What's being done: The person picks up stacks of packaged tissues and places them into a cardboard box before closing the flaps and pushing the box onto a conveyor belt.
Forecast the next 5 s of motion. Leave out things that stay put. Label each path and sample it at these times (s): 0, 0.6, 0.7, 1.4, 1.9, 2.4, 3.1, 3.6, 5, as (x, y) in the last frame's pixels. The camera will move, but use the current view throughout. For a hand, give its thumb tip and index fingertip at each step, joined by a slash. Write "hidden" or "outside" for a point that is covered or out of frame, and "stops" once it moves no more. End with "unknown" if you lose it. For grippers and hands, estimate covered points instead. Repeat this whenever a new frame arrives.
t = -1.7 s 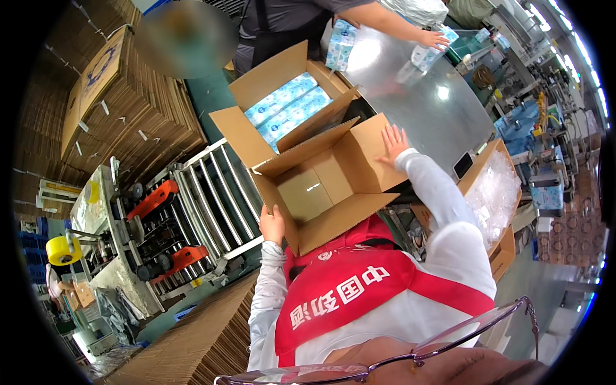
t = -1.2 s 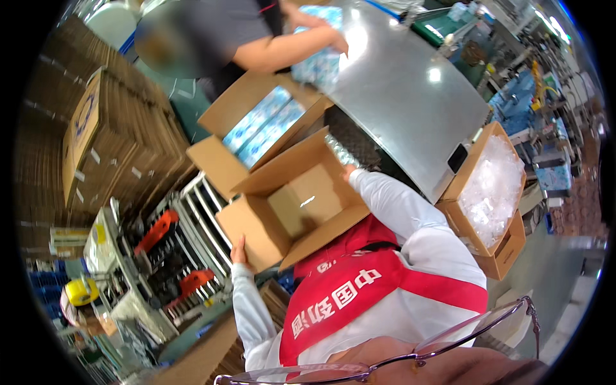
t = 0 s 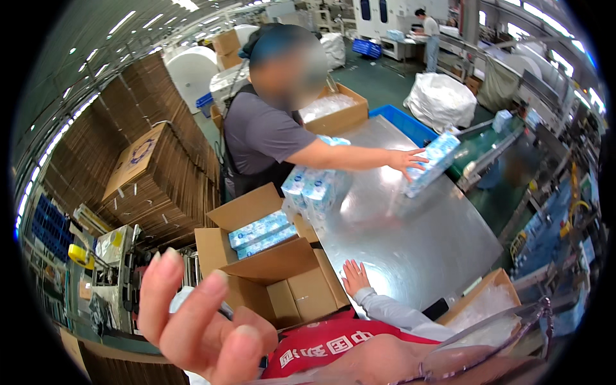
blue floral tissue pack: (501, 121) (501, 121) (501, 121) (501, 121) (424, 154) (375, 197) (382, 202) (332, 203) (292, 308)
blue floral tissue pack: hidden hidden hidden (504, 120) (504, 120) (504, 120) (504, 120) (391, 173) (280, 296)
left hand: (257, 313)/(243, 312) (295, 265)/(279, 265) (287, 272)/(274, 265) (291, 287)/(291, 256) (330, 273)/(333, 250) (363, 266)/(360, 236) (368, 236)/(355, 207) (304, 266)/(283, 231) (293, 315)/(289, 312)
right hand: (343, 279)/(344, 265) (345, 280)/(346, 265) (343, 279)/(344, 265) (349, 265)/(346, 255) (387, 192)/(381, 183) (370, 226)/(368, 212) (387, 201)/(384, 204) (383, 193)/(375, 159) (337, 231)/(333, 223)

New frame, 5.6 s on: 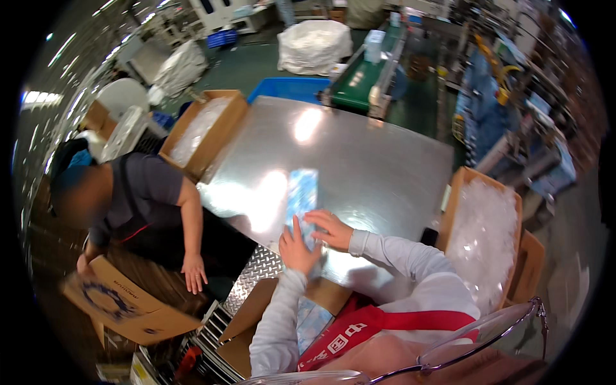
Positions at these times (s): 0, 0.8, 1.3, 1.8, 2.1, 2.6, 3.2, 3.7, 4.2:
blue floral tissue pack: (302, 212) (244, 333) (243, 324) (252, 320) (255, 317) hidden hidden hidden hidden
blue floral tissue pack: (373, 45) (373, 45) (373, 45) (373, 45) (373, 45) (373, 45) (275, 208) (278, 217) (280, 233)
blue floral tissue pack: hidden hidden hidden hidden hidden (351, 102) (351, 102) (324, 178) (307, 201)
small clear plastic packet: hidden hidden hidden (342, 270) (282, 303) hidden hidden hidden hidden
left hand: (319, 244)/(294, 218) (273, 324)/(272, 307) (288, 324)/(268, 309) (309, 302)/(287, 284) (302, 343)/(292, 333) (285, 339)/(281, 333) (300, 220)/(276, 205) (315, 237)/(300, 219) (317, 239)/(306, 226)
right hand: (314, 237)/(307, 223) (456, 261)/(460, 246) (472, 251)/(476, 239) (342, 275)/(343, 255) (283, 308)/(285, 306) (270, 250)/(267, 239) (298, 175)/(293, 162) (325, 234)/(312, 217) (283, 184)/(276, 172)

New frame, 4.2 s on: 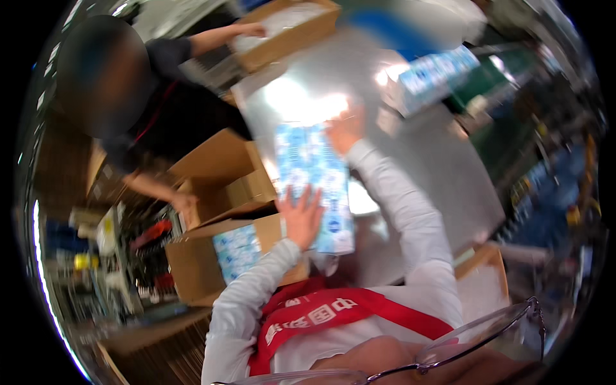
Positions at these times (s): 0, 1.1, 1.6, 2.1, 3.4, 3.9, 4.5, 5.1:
brown cardboard box: (233, 258) (233, 258) (233, 258) (233, 258) (233, 258) (219, 275) stops
blue floral tissue pack: (294, 178) (328, 234) (277, 213) (187, 262) (204, 257) (207, 256) (207, 256) hidden
blue floral tissue pack: (332, 188) (361, 257) (300, 274) (162, 298) (199, 286) (206, 278) (206, 278) hidden
blue floral tissue pack: (433, 79) (390, 270) (415, 257) (222, 295) (222, 295) (222, 295) (222, 295) hidden
left hand: (323, 211)/(322, 192) (330, 237)/(328, 218) (232, 264)/(247, 223) (183, 266)/(177, 253) (211, 280)/(194, 259) (189, 289)/(173, 274) (213, 315)/(207, 290) (214, 272)/(197, 267)
right hand: (330, 131)/(332, 113) (392, 271)/(390, 264) (350, 300)/(356, 276) (297, 263)/(309, 250) (220, 275)/(212, 253) (283, 263)/(292, 253) (238, 281)/(248, 256) (266, 266)/(265, 254)

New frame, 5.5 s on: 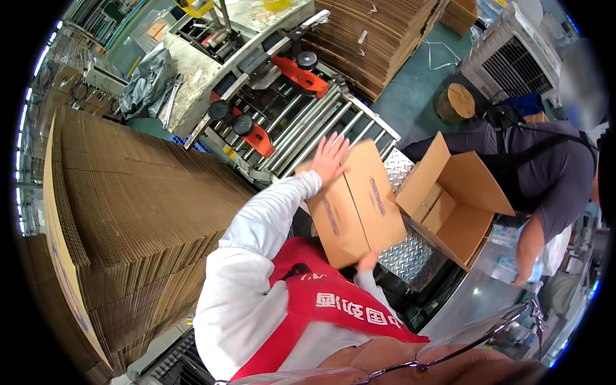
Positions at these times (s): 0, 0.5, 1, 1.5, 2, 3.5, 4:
brown cardboard box: (353, 204) (297, 105) (279, 113) (279, 113) hidden hidden hidden
brown cardboard box: (63, 250) (63, 250) (63, 250) (87, 297) (394, 298) (408, 285) (373, 231)
left hand: (347, 176)/(345, 146) (301, 116)/(296, 95) (286, 218)/(284, 199) (174, 381)/outside outside (388, 332)/(404, 303) (302, 180)/(306, 167)
right hand: (376, 246)/(372, 240) (336, 132)/(355, 134) (358, 254)/(359, 248) (405, 268)/(406, 265) (414, 328)/(443, 308) (421, 286)/(441, 278) (410, 258)/(406, 256)

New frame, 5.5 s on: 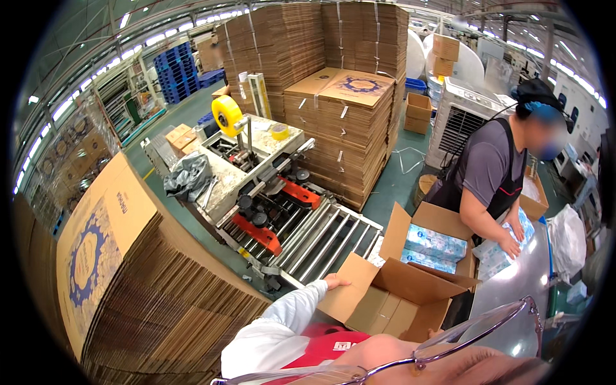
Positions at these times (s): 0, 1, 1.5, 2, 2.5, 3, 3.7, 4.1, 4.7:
brown cardboard box: (399, 303) (410, 303) (416, 301) (426, 310) (395, 302) (413, 311) stops
blue floral tissue pack: hidden hidden hidden hidden hidden (557, 291) (531, 302) (548, 289) (451, 316)
blue floral tissue pack: hidden hidden hidden hidden hidden hidden hidden (559, 286) (520, 277)
left hand: (353, 282)/(352, 280) (375, 293)/(373, 284) (398, 293)/(395, 283) (412, 297)/(408, 287) (371, 281)/(361, 267) (471, 310)/(478, 298) (500, 319)/(512, 293) (500, 311)/(508, 278) (420, 329)/(450, 305)
right hand: (429, 333)/(436, 334) (458, 331)/(471, 323) (460, 329)/(471, 322) (457, 332)/(469, 324) (456, 332)/(469, 324) (524, 299)/(533, 276) (526, 296)/(517, 296) (535, 296)/(545, 285) (509, 286)/(516, 272)

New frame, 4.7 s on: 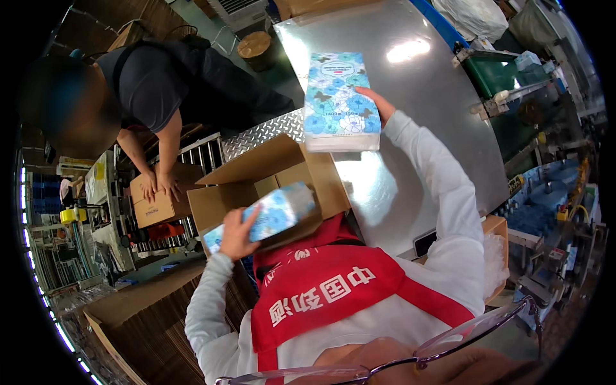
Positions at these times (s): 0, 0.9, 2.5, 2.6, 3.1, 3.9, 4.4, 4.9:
blue floral tissue pack: (262, 219) (290, 221) (290, 221) (290, 221) (290, 221) (290, 221) hidden hidden
blue floral tissue pack: (341, 101) (271, 199) hidden hidden (278, 199) (278, 199) hidden hidden
blue floral tissue pack: (527, 61) (527, 61) (259, 199) (240, 193) (258, 183) (262, 180) hidden hidden
blue floral tissue pack: hidden hidden hidden (440, 77) (440, 77) (440, 74) (370, 118) (361, 119)
blue floral tissue pack: hidden hidden hidden hidden hidden (496, 58) (496, 58) (452, 88)
left hand: (258, 240)/(259, 204) (283, 222)/(281, 209) (244, 226)/(247, 203) (250, 214)/(260, 199) (275, 217)/(275, 183) (275, 202)/(275, 192) (366, 132)/(357, 105) (372, 133)/(366, 107)
right hand: (346, 113)/(356, 82) (318, 154)/(318, 148) (454, 268)/(457, 268) (458, 269)/(460, 270) (450, 248)/(453, 242) (384, 85)/(393, 73) (382, 95)/(391, 78) (390, 107)/(393, 90)

